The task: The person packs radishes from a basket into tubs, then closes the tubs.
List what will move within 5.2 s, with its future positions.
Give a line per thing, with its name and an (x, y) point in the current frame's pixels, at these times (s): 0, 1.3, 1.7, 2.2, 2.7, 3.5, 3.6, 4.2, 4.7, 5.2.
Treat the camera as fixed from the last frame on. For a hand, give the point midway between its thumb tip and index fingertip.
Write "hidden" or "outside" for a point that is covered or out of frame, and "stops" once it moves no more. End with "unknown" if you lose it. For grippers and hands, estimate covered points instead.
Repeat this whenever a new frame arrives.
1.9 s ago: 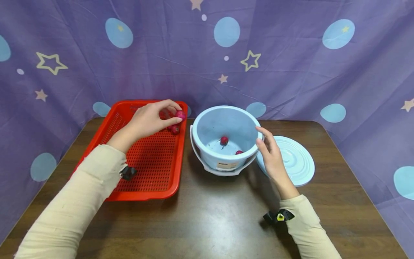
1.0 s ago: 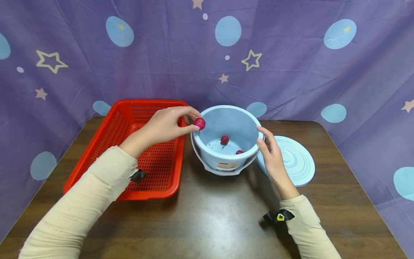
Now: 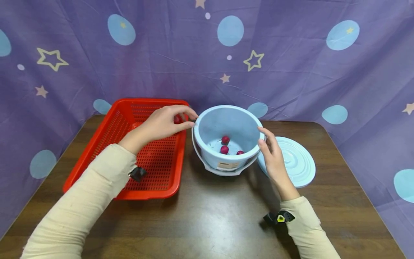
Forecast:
red radish: hidden hidden (154, 125) (153, 125) (151, 124) (157, 108) (159, 105) (177, 102) (196, 110) (207, 122)
left hand: (191, 122) (159, 116) (153, 120) (152, 125) (149, 125) (155, 108) (157, 105) (174, 101) (193, 111) (204, 124)

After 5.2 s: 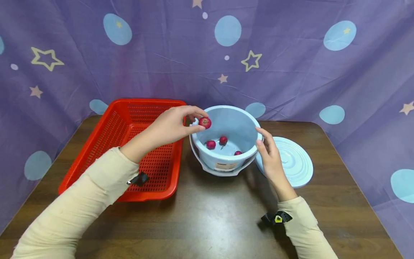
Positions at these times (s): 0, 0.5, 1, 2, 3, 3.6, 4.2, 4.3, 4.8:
red radish: (204, 122) (210, 137) (221, 148) stops
red radish: (172, 130) (172, 130) (172, 130) (172, 130) (172, 130) (171, 131) (171, 127) (171, 126) (170, 119)
left hand: (201, 125) (207, 138) (201, 126) (172, 119) (170, 131) (169, 132) (169, 129) (169, 127) (168, 120)

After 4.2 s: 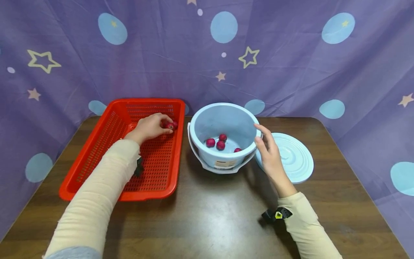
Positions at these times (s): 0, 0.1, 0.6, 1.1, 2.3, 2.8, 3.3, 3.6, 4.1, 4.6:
red radish: (169, 126) (170, 125) (169, 118) (168, 111) (200, 119) (201, 128) (229, 149) stops
left hand: (168, 128) (168, 127) (166, 119) (165, 112) (196, 121) (197, 129) (183, 119) (173, 116) (160, 114) (155, 116)

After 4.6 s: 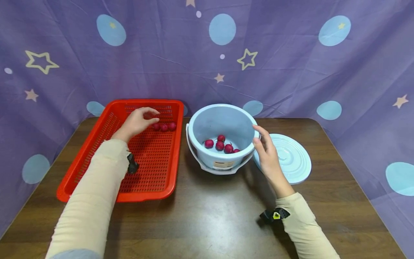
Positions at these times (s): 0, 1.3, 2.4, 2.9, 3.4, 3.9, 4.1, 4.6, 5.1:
red radish: (156, 126) (155, 126) (161, 111) (164, 106) (174, 108) (192, 115) (199, 124) hidden hidden
left hand: (154, 117) (153, 126) (158, 111) (162, 106) (172, 107) (189, 116) (195, 126) (191, 122) (171, 115)

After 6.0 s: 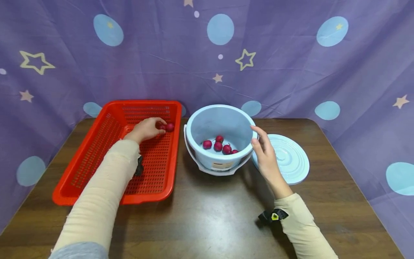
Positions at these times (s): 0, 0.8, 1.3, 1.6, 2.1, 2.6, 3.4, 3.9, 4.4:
red radish: (162, 127) (160, 123) (167, 119) (174, 118) (191, 124) (196, 128) (203, 142) (208, 150) (208, 150)
left hand: (161, 128) (158, 124) (165, 119) (172, 118) (188, 125) (192, 130) (174, 117) (168, 112) (165, 120)

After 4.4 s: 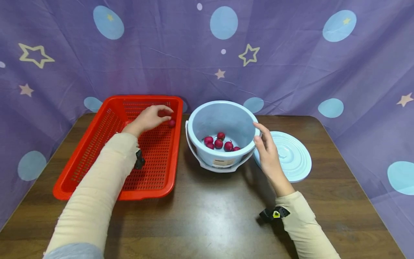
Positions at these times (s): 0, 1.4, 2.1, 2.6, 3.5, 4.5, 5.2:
red radish: (171, 123) (165, 118) (171, 114) (197, 121) hidden hidden hidden
left hand: (167, 116) (164, 119) (169, 115) (193, 123) (206, 132) (261, 188) (259, 162)
right hand: (250, 130) (250, 129) (250, 130) (250, 130) (250, 129) (289, 145) (306, 161)

